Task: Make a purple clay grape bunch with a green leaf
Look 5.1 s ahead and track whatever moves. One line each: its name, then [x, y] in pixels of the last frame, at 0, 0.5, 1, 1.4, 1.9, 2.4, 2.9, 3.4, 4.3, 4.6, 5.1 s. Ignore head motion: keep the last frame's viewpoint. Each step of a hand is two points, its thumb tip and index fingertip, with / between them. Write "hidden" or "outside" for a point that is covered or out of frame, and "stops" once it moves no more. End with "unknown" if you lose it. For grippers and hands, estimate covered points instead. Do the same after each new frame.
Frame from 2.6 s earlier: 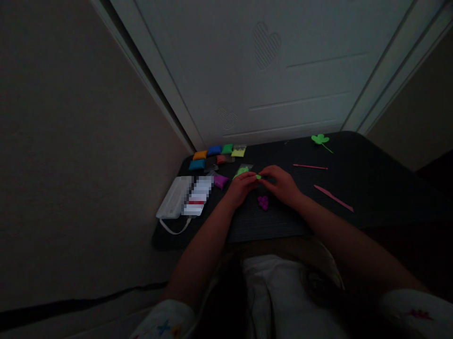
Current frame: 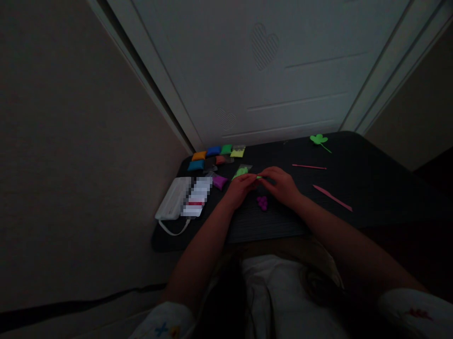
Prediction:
right hand: [262, 180]/[258, 177] [262, 180]/[259, 177] [262, 177]/[261, 176] [262, 178]/[261, 176] [261, 179]/[260, 177] [262, 178]/[261, 177] [262, 178]/[261, 176] [263, 177]/[261, 176] [264, 177]/[260, 175] [263, 177]/[260, 175] [260, 206]/[262, 198]

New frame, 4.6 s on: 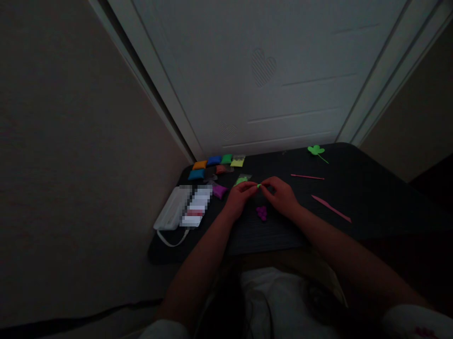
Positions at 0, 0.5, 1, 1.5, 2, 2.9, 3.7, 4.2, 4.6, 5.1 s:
small green clay leaf: [258, 186] [255, 189] [258, 191] [258, 192] [253, 189] [246, 211] [265, 224] [275, 258] [275, 255] [274, 251]
purple clay grape bunch: [262, 213] [260, 211] [264, 197] [265, 196] [267, 196] [266, 223] [268, 216] stops
left hand: [256, 189]/[257, 185] [254, 190]/[255, 186] [256, 192]/[257, 188] [257, 193]/[258, 189] [251, 189]/[251, 184] [239, 211]/[241, 204] [260, 228]/[257, 219] [271, 262]/[267, 228] [272, 259]/[270, 228] [271, 256]/[266, 228]
right hand: [263, 188]/[260, 186] [259, 216]/[261, 208] [262, 203]/[261, 184] [262, 203]/[260, 184] [267, 202]/[266, 179] [265, 234]/[268, 216] [281, 225]/[276, 213] [283, 257]/[270, 252] [283, 256]/[274, 252] [284, 253]/[278, 251]

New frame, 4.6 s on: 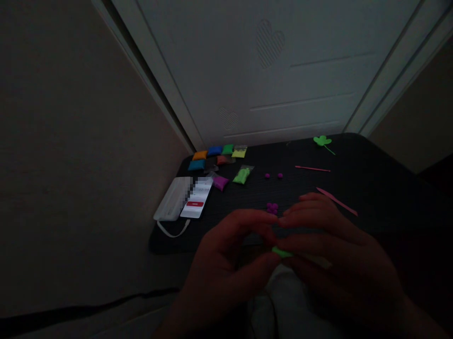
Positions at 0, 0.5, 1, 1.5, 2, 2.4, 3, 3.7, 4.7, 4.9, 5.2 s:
small green clay leaf: [282, 252] [281, 247] [283, 247] [284, 247] [284, 247] [283, 252] [289, 249] [283, 245] [290, 231] [291, 225] [283, 240]
left hand: [279, 256]/[277, 222] [277, 253]/[272, 221] [280, 255]/[276, 227] [279, 255]/[276, 227] [281, 255]/[277, 228] [283, 264]/[279, 236] [281, 257]/[285, 247] [277, 253]/[272, 226] [266, 243]/[272, 219] [273, 243]/[279, 219] [276, 247]/[286, 232]
right hand: [290, 252]/[280, 249] [291, 249]/[286, 248] [294, 246]/[296, 250] [299, 247]/[300, 254] [299, 249]/[299, 258] [296, 252]/[293, 258] [296, 258]/[296, 249] [289, 254]/[290, 251] [285, 240]/[284, 229] [287, 230]/[283, 226] [282, 242]/[279, 233]

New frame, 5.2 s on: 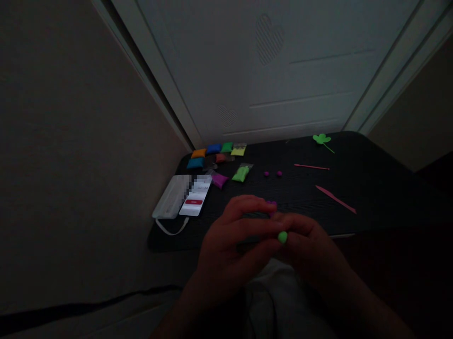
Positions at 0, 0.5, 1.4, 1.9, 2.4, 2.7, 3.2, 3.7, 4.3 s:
small green clay leaf: [282, 237] [279, 233] [277, 231] [274, 222] [278, 225] [275, 227] stops
left hand: [275, 244]/[286, 229] [274, 240]/[285, 226] [271, 238]/[281, 227] [268, 232]/[274, 216] [270, 236]/[277, 220] [269, 235]/[271, 218] [270, 233]/[273, 223] stops
right hand: [281, 239]/[278, 230] [279, 236]/[276, 232] [277, 232]/[270, 229] [277, 229]/[273, 221] [279, 233]/[276, 220] [280, 233]/[276, 222] [281, 233]/[277, 228] [281, 234]/[277, 225] [279, 231]/[275, 222]

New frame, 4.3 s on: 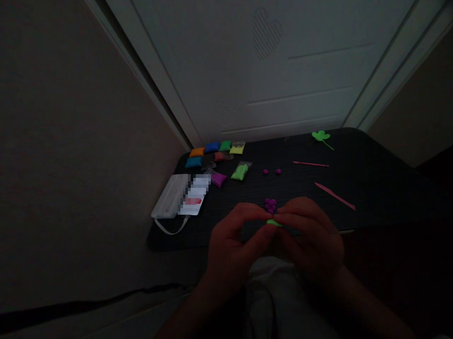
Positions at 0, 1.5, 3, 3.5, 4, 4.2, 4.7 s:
small green clay leaf: [274, 223] [302, 196] [284, 207] [298, 233] [292, 262] [286, 254] [282, 249]
purple clay packet: [219, 178] [215, 173] [217, 158] stops
left hand: [269, 229]/[272, 221] [239, 186]/[231, 175] [274, 202]/[272, 189] unknown
right hand: [279, 229]/[275, 220] [303, 200]/[300, 197] [287, 212]/[282, 201] [317, 228]/[315, 237] [310, 257]/[317, 265] [293, 252]/[297, 261] [295, 259]/[301, 258]

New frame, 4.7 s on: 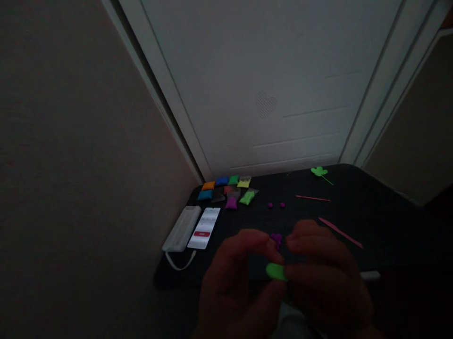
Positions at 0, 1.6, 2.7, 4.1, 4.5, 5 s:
small green clay leaf: [276, 271] [271, 260] [265, 254] [273, 243] [274, 221] [273, 220]
right hand: [286, 281]/[289, 278] [288, 261]/[285, 260] [279, 259]/[275, 259] [276, 243]/[274, 241] [279, 222]/[276, 223] [278, 223]/[274, 222]

